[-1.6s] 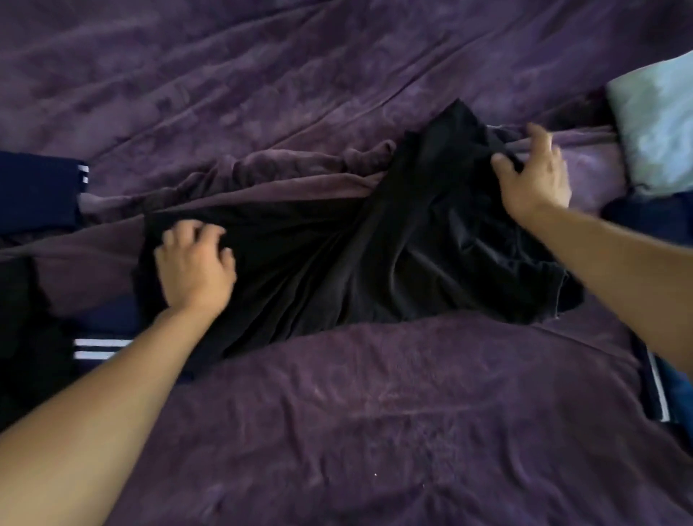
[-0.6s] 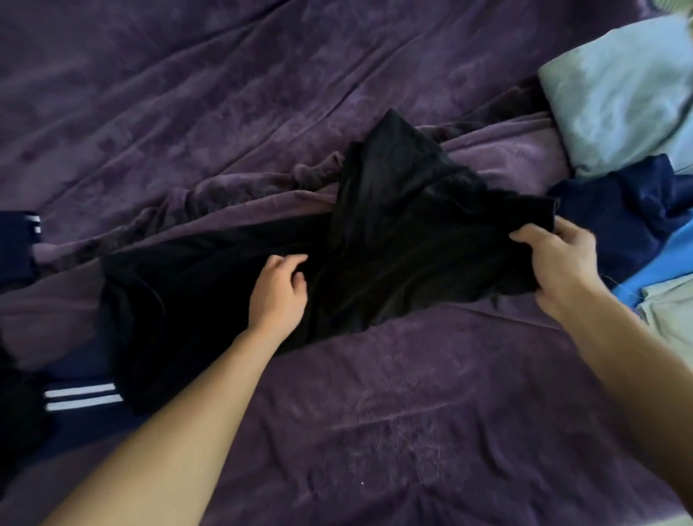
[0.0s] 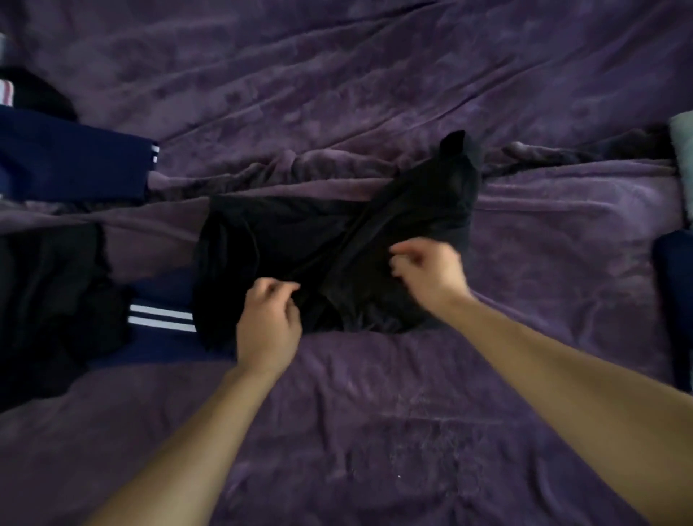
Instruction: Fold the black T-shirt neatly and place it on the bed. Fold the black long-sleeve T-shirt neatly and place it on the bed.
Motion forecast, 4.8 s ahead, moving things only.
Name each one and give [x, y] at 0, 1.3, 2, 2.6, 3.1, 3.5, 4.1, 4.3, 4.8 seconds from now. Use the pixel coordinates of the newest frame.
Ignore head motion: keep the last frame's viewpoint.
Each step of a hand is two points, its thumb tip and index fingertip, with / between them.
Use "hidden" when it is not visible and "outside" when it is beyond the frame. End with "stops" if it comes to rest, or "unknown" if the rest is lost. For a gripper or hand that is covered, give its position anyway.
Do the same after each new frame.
black T-shirt: [341, 260] [269, 261] [295, 288] outside outside outside outside stops
left hand: [288, 304]/[296, 285] [131, 288]/[136, 279] [249, 317]/[268, 292] outside outside outside [473, 483]/[463, 457] outside outside
right hand: [396, 263]/[393, 250] [278, 241]/[283, 224] [324, 314]/[346, 265] outside outside outside [614, 427]/[602, 391] [450, 486]/[448, 444] [40, 512]/[60, 441]

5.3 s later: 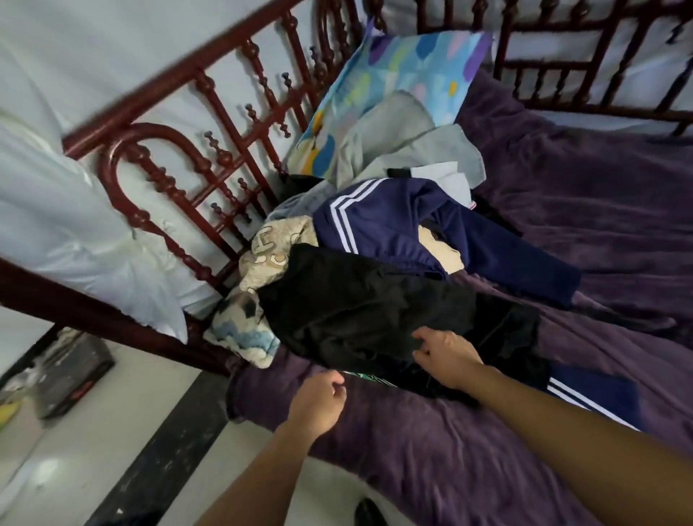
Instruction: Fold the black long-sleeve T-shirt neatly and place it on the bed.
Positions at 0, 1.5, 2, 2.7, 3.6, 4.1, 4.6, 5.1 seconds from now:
black long-sleeve printed T-shirt: [384, 320] [432, 299] [419, 273] [402, 272] [388, 305] [389, 202] [421, 277] [569, 421]
left hand: [341, 385]/[342, 379] [319, 131]/[331, 132] unknown
right hand: [415, 349]/[413, 332] [581, 260]/[579, 287] [486, 482]/[542, 471] [436, 293]/[467, 308] [281, 368]/[311, 353] unknown

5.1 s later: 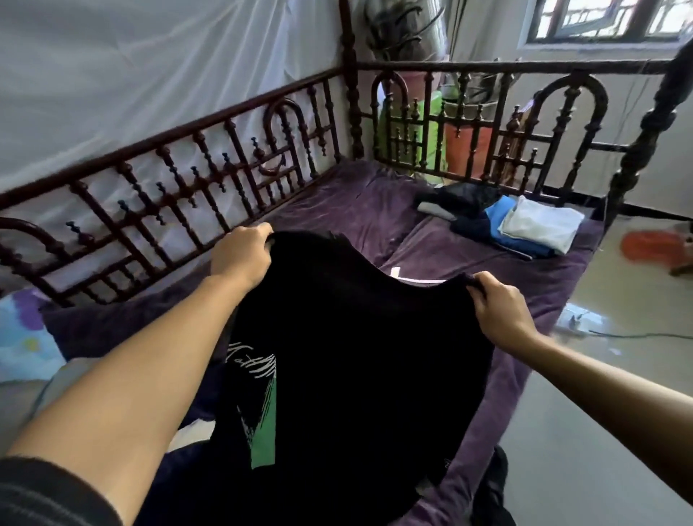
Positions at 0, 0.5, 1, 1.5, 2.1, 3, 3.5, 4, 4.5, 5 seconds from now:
black long-sleeve printed T-shirt: [352, 390] [436, 305] [448, 314] [438, 314] [422, 307] [431, 314] [448, 316] [446, 320] [451, 300] [422, 286]
left hand: [264, 236]/[268, 235] [390, 231]/[391, 233] [400, 261]/[400, 261] [373, 349]/[349, 345] [336, 297]/[322, 299] [426, 393]/[409, 421] [422, 425]/[410, 436] [483, 421]/[469, 392] [467, 398]/[459, 393] [357, 310]/[356, 303]
right hand: [469, 287]/[467, 283] [503, 268]/[502, 270] [492, 263]/[491, 259] [400, 314]/[409, 314] [379, 258]/[378, 255] [510, 308]/[531, 304] [550, 325]/[549, 320] [544, 330]/[516, 319] [523, 289]/[527, 289] [450, 244]/[456, 247]

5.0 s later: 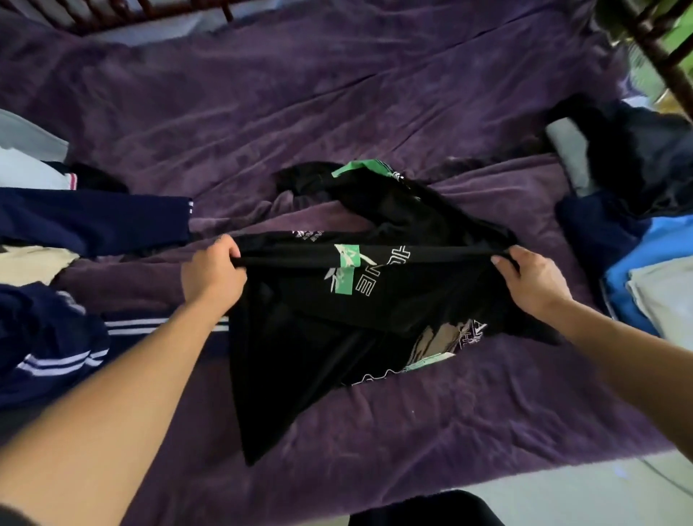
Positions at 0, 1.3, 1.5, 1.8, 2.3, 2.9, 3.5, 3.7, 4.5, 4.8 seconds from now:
black long-sleeve printed T-shirt: [368, 298] [369, 264] [367, 266] [376, 268] [385, 324] [394, 327] [398, 317] [395, 301] [386, 339] [393, 339]
left hand: [237, 267]/[238, 258] [222, 231]/[219, 227] [252, 266]/[221, 273] [265, 296]/[246, 305] [262, 367]/[237, 373] [325, 266]/[322, 253] [330, 204]/[339, 182] [316, 205]/[319, 189] [301, 347]/[298, 327] [381, 338]/[400, 313]
right hand: [494, 257]/[502, 265] [487, 244]/[502, 246] [485, 260]/[503, 238] [459, 314]/[450, 287] [504, 356]/[490, 342] [442, 262]/[458, 248] [418, 239]/[429, 223] [433, 233]/[439, 224] [429, 331]/[430, 304] [512, 326]/[532, 330]

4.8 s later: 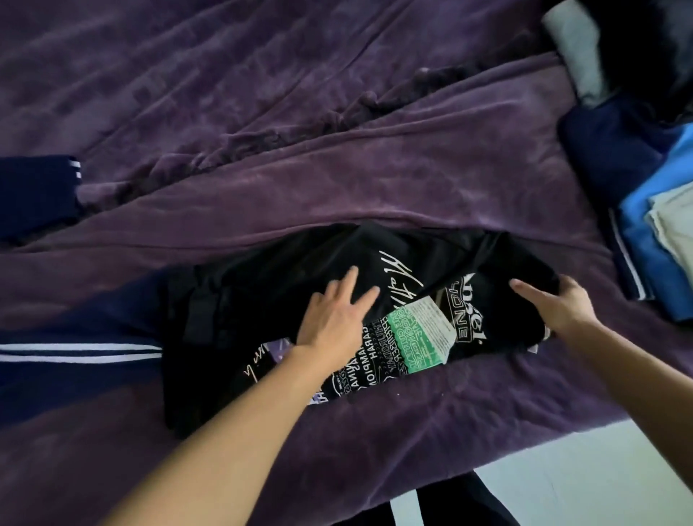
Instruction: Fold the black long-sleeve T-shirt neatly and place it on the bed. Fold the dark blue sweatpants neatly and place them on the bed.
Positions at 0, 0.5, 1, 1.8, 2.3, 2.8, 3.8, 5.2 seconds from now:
black long-sleeve printed T-shirt: [368, 314] [312, 326] [296, 322] [192, 355] [216, 347] [313, 381] outside outside
left hand: [352, 317]/[374, 282] [245, 316]/[255, 305] [320, 360]/[327, 326] [51, 413]/[59, 395] [182, 291]/[151, 269] [272, 302]/[258, 298] outside [577, 411]/[555, 397]
right hand: [510, 282]/[533, 283] [357, 323]/[359, 273] [401, 290]/[420, 272] [149, 416]/[172, 357] [244, 341]/[278, 301] [358, 362]/[379, 312] outside outside

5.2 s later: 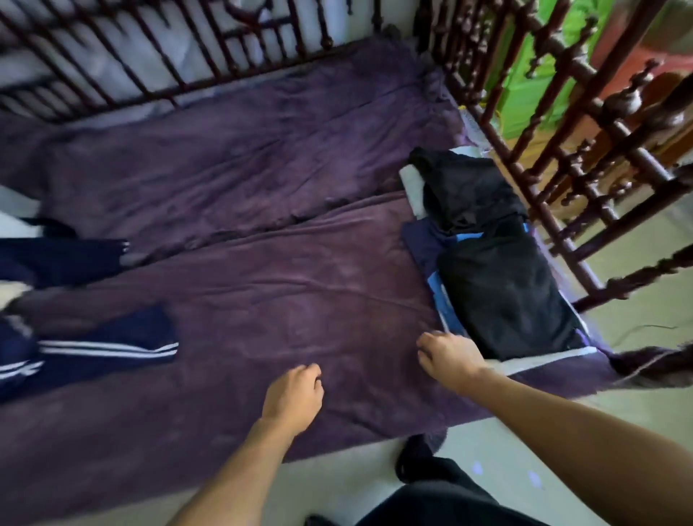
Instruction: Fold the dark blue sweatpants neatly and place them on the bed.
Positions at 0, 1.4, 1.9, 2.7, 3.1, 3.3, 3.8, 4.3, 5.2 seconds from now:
dark blue sweatpants with white stripes: [43, 352] [43, 352] outside outside outside outside outside outside [243, 321]
left hand: [318, 377]/[318, 374] outside outside outside unknown
right hand: [418, 349]/[418, 344] outside outside outside unknown

